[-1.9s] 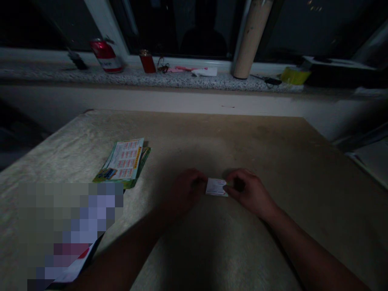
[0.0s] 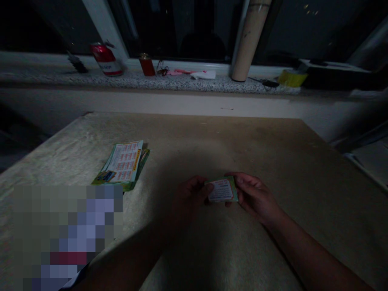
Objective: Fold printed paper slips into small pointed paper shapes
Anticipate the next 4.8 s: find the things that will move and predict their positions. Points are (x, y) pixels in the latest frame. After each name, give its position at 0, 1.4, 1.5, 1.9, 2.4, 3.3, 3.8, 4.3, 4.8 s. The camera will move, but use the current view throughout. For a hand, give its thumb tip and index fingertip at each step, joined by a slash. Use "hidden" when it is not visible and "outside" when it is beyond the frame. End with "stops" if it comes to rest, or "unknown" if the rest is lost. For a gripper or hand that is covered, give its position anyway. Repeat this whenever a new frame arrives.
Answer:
small white and green printed paper slip: (222, 190) (212, 195) (212, 195) (213, 196) (217, 192) (219, 190) (220, 190) stops
left hand: (214, 184)/(211, 190) (217, 196)/(218, 203) (218, 196)/(218, 204) (219, 196)/(218, 206) (212, 185)/(219, 192) (214, 187)/(219, 193) (214, 187)/(214, 188) (218, 190)/(214, 191) (219, 192)/(215, 194)
right hand: (237, 179)/(227, 179) (217, 194)/(218, 195) (217, 194)/(218, 196) (216, 194)/(222, 197) (220, 190)/(230, 188) (221, 190)/(231, 185) (221, 190)/(232, 184) (223, 188)/(230, 180) (226, 185)/(232, 180)

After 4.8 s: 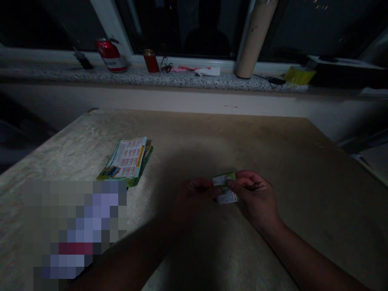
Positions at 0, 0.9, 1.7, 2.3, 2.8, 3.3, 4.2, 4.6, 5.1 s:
small white and green printed paper slip: (226, 188) (228, 186) (231, 184) (231, 185) (232, 185) (230, 182) (224, 197) (227, 208) (224, 193)
left hand: (222, 190)/(218, 192) (230, 194)/(231, 193) (229, 193)/(228, 209) (228, 197)/(222, 209) (229, 199)/(223, 209) (228, 198)/(221, 210) (216, 193)/(210, 204) (221, 205)/(213, 212) (212, 186)/(204, 198)
right hand: (229, 183)/(236, 178) (232, 180)/(245, 184) (235, 178)/(250, 184) (236, 179)/(251, 185) (237, 180)/(243, 177) (227, 188)/(226, 186) (227, 199)/(228, 197) (229, 201)/(228, 205) (240, 188)/(235, 172)

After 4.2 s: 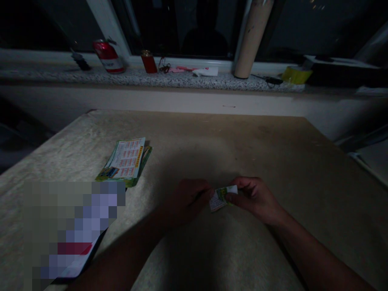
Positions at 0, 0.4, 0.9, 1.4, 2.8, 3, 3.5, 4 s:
small white and green printed paper slip: (222, 196) (225, 207) (222, 192) (227, 196) (229, 189) (229, 193) (226, 189) (214, 184)
left hand: (214, 193)/(208, 203) (219, 204)/(211, 212) (210, 186)/(203, 198) (217, 194)/(211, 206) (217, 193)/(217, 186) (218, 194)/(223, 190) (216, 188)/(216, 187) (209, 181)/(207, 172)
right hand: (225, 198)/(226, 196) (227, 200)/(226, 205) (238, 188)/(233, 172) (220, 204)/(217, 182) (221, 196)/(223, 182) (220, 206)/(219, 174) (226, 201)/(225, 166) (221, 201)/(214, 192)

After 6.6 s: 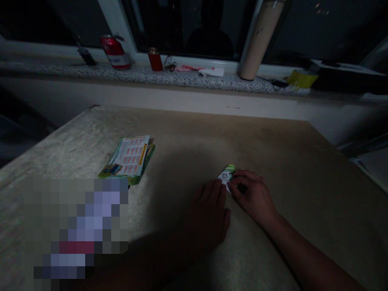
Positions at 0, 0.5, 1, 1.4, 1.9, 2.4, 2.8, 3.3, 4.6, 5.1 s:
left hand: (231, 211)/(227, 188) (230, 210)/(225, 187) (231, 210)/(224, 186) (230, 209)/(221, 186) (231, 209)/(221, 185) (230, 209)/(223, 187) (230, 209)/(219, 185) (230, 210)/(219, 185) (230, 210)/(221, 187) (231, 210)/(225, 192)

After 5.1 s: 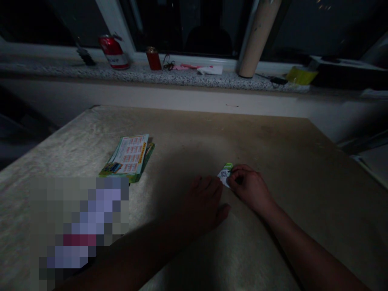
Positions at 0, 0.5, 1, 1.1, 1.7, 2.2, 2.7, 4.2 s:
small white and green printed paper slip: (225, 175) (225, 175) (227, 176) (227, 176) (229, 177) (228, 182) (224, 182) (224, 184)
left hand: (229, 207)/(223, 189) (229, 207)/(230, 191) (228, 209)/(232, 195) (227, 210)/(231, 194) (229, 206)/(226, 184) (227, 202)/(224, 185) (213, 191)/(221, 180) (214, 191)/(225, 185)
right hand: (230, 178)/(230, 183) (231, 179)/(230, 184) (230, 186)/(233, 178) (232, 187)/(233, 176) (236, 175)/(235, 164) (237, 176)/(234, 169) (235, 183)/(230, 181) (230, 197)/(223, 185)

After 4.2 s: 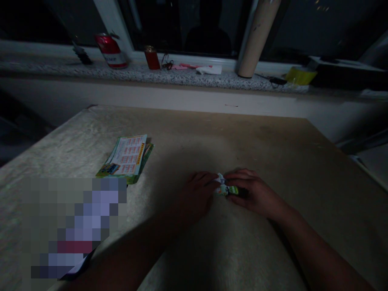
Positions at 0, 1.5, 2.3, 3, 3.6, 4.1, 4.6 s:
left hand: (213, 192)/(224, 186) (216, 188)/(222, 185) (216, 184)/(215, 181) (218, 183)/(214, 179) (213, 185)/(207, 186) (206, 184)/(200, 186) (202, 185)/(198, 187)
right hand: (229, 198)/(222, 186) (229, 193)/(223, 188) (224, 185)/(225, 186) (224, 184)/(225, 186) (226, 184)/(232, 186) (236, 184)/(241, 188) (237, 180)/(233, 186)

